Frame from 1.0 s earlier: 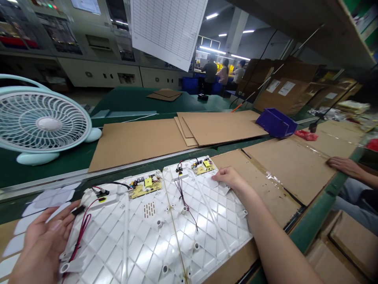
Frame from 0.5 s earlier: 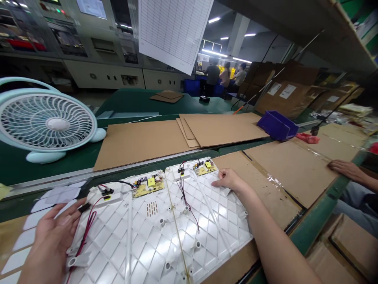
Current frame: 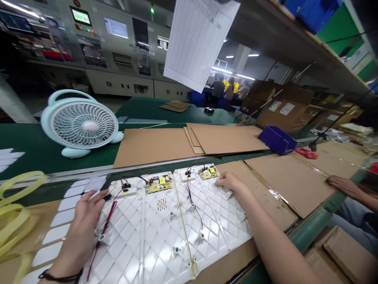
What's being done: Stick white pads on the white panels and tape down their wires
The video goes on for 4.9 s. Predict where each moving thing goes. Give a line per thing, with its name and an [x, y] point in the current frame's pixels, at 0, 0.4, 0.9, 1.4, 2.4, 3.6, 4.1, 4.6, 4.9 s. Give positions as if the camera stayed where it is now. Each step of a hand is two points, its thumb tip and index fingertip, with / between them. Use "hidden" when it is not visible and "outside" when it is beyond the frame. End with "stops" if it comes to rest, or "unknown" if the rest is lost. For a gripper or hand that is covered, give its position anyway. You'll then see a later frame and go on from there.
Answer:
white adhesive pad: hidden [96, 183] [95, 184] [160, 208] [163, 208] [163, 205] [161, 212] stops
right hand: [217, 184]/[221, 182] [219, 184]/[223, 187] [210, 175]/[213, 178] [153, 208]/[160, 209] [160, 203]/[167, 205] [168, 207]/[164, 203] [141, 232]/[141, 221] unknown

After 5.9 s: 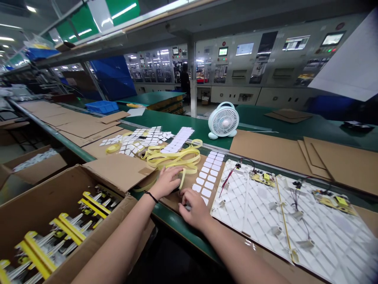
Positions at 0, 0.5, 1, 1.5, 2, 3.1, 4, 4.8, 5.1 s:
strip of black tape: hidden [182, 193] [178, 190] [176, 196] [239, 175] [262, 168] [273, 165] [250, 157] [255, 161]
red and black wire pair: [226, 180] [226, 180] [226, 180] [226, 180] [226, 180] [247, 180] [249, 182] [242, 178] [244, 179]
left hand: [177, 180]/[184, 173] [177, 191]/[179, 192] [177, 187]/[178, 190] [179, 185]/[178, 186] [211, 174]/[217, 175] [246, 178]/[247, 178] [248, 179]/[250, 180] [240, 173]/[247, 161] [238, 173]/[247, 168]
right hand: [182, 205]/[184, 205] [185, 200]/[188, 202] [180, 203]/[177, 204] [174, 213]/[174, 212] [237, 191]/[239, 192] [256, 176]/[267, 165] [260, 179]/[273, 163] [248, 177]/[251, 155] [252, 179]/[255, 157]

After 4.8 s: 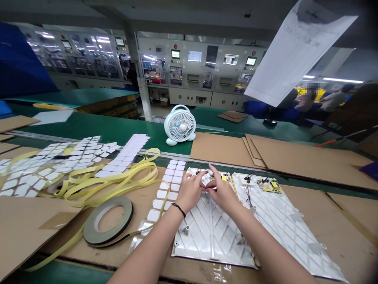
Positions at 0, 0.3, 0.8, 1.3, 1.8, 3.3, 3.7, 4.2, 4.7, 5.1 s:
strip of black tape: [210, 167] [214, 170] [222, 170] [222, 174] [222, 177] [248, 177] [248, 177] [215, 193] [205, 196] [205, 196]
red and black wire pair: [206, 188] [207, 189] [212, 188] [212, 190] [211, 190] [222, 191] [222, 198] [216, 194] [208, 190] [207, 191]
left hand: [202, 186]/[207, 172] [200, 187]/[208, 179] [209, 191]/[212, 188] [215, 192]/[214, 191] [213, 192]/[213, 192] unknown
right hand: [210, 190]/[210, 166] [214, 191]/[214, 166] [215, 190]/[225, 168] [215, 189]/[225, 172] [215, 188]/[226, 176] [245, 189]/[248, 173] [251, 182]/[247, 171] [214, 193]/[219, 191] [209, 194]/[210, 189] [209, 194]/[207, 191]

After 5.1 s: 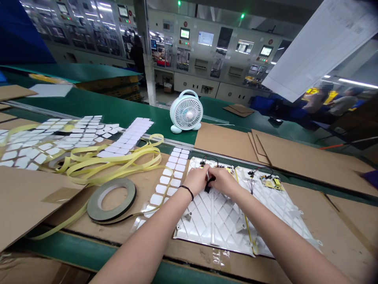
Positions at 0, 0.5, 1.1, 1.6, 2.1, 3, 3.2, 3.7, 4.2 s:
left hand: [206, 179]/[209, 174] [207, 181]/[211, 174] [206, 180]/[210, 174] [204, 179]/[209, 173] [205, 178]/[211, 171] [205, 186]/[208, 183] [205, 187]/[208, 184] [202, 183]/[206, 184] [128, 224]/[134, 218]
right hand: [212, 184]/[211, 180] [210, 186]/[216, 179] [211, 187]/[215, 181] [211, 185]/[210, 181] [212, 184]/[209, 179] [213, 184]/[210, 170] [211, 189]/[208, 184] [208, 186]/[208, 183] [201, 187]/[199, 179]

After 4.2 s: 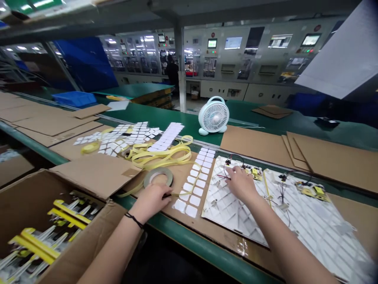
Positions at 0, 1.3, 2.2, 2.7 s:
roll of black tape: [158, 180] [166, 182] hidden hidden
left hand: [171, 194]/[175, 192] [178, 184]/[178, 188] unknown
right hand: [226, 179]/[224, 172] [187, 193]/[194, 196] unknown

